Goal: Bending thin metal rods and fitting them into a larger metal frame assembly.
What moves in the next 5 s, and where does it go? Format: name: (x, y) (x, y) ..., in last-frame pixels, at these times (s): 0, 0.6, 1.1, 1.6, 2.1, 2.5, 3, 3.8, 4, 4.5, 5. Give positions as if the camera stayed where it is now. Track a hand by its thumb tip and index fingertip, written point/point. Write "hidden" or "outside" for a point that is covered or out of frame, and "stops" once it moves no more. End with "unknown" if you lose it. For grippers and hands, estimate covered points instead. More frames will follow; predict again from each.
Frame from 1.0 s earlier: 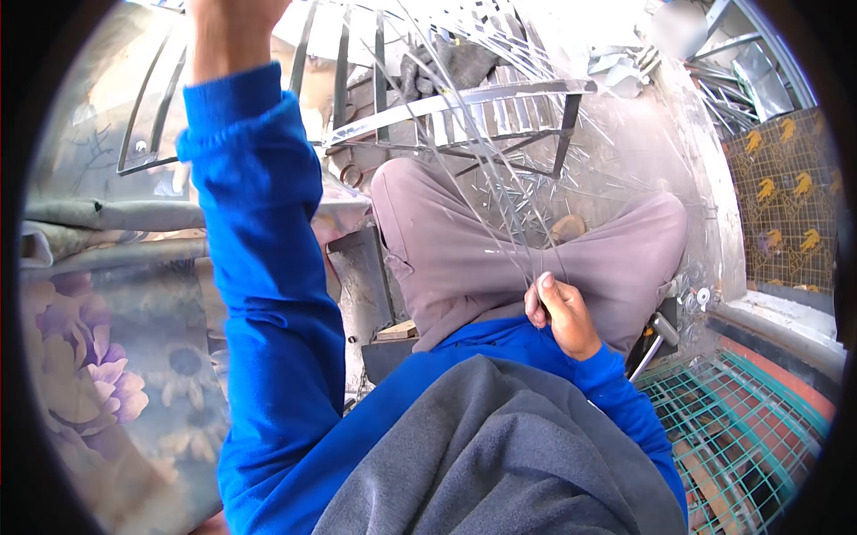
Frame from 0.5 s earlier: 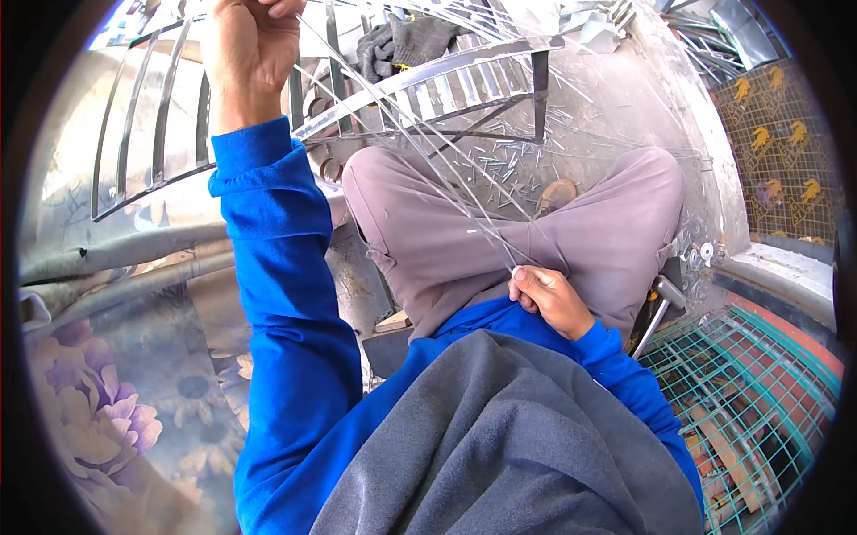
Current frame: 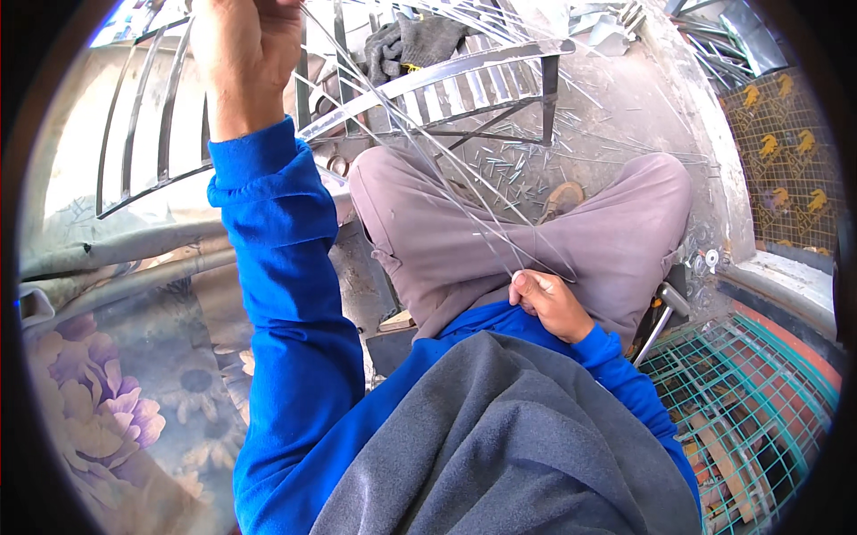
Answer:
bunch of thin bent metal rods: (435, 160) (500, 137) (755, 123) (684, 147) (641, 168) stops
single thin straight metal rod: hidden hidden hidden hidden hidden (514, 68) (514, 68) (492, 37) (491, 19) (490, 29) hidden
left hand: outside (272, 48)/(283, 38) (375, 68)/(371, 78) (373, 69)/(374, 84) (375, 69)/(378, 90) (371, 77)/(372, 105) (377, 109)/(370, 134) (394, 119)/(381, 140) (397, 115)/(383, 136) stops
right hand: (520, 274)/(518, 304) (602, 243)/(585, 268) (782, 246)/(762, 265) (749, 238)/(741, 252) (712, 233)/(713, 224) (647, 173)/(655, 158) (646, 140)/(644, 147) (618, 107)/(621, 128) (640, 79)/(641, 109) (617, 73)/(614, 98) (618, 130)/(620, 143)

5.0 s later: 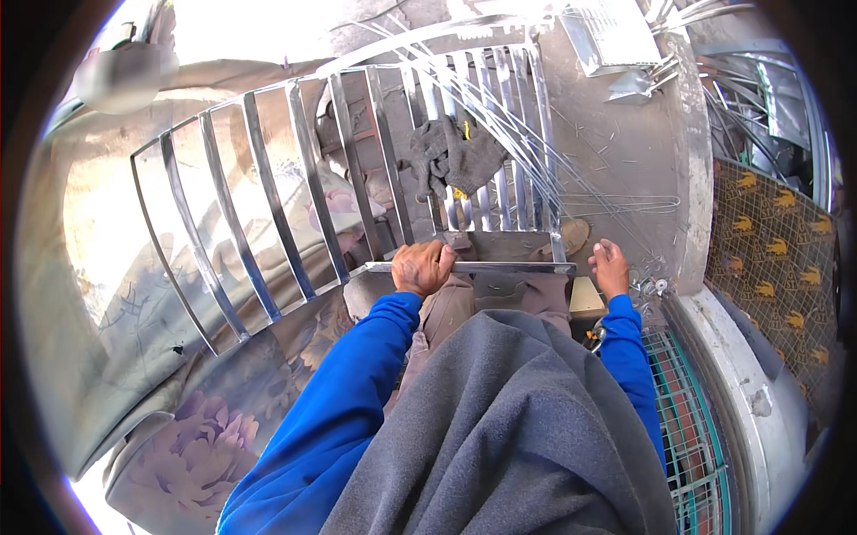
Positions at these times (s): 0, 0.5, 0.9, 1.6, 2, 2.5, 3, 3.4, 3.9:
left hand: (449, 248)/(438, 258) (443, 214)/(433, 213) (518, 204)/(505, 208) (652, 208)/(633, 211) (695, 120)/(678, 128) (715, 24)/(703, 33) unknown
right hand: (598, 245)/(598, 244) (583, 401)/(574, 399) (600, 397)/(600, 389) (700, 345)/(691, 338) (758, 302)/(749, 301) (800, 227)/(794, 223) unknown

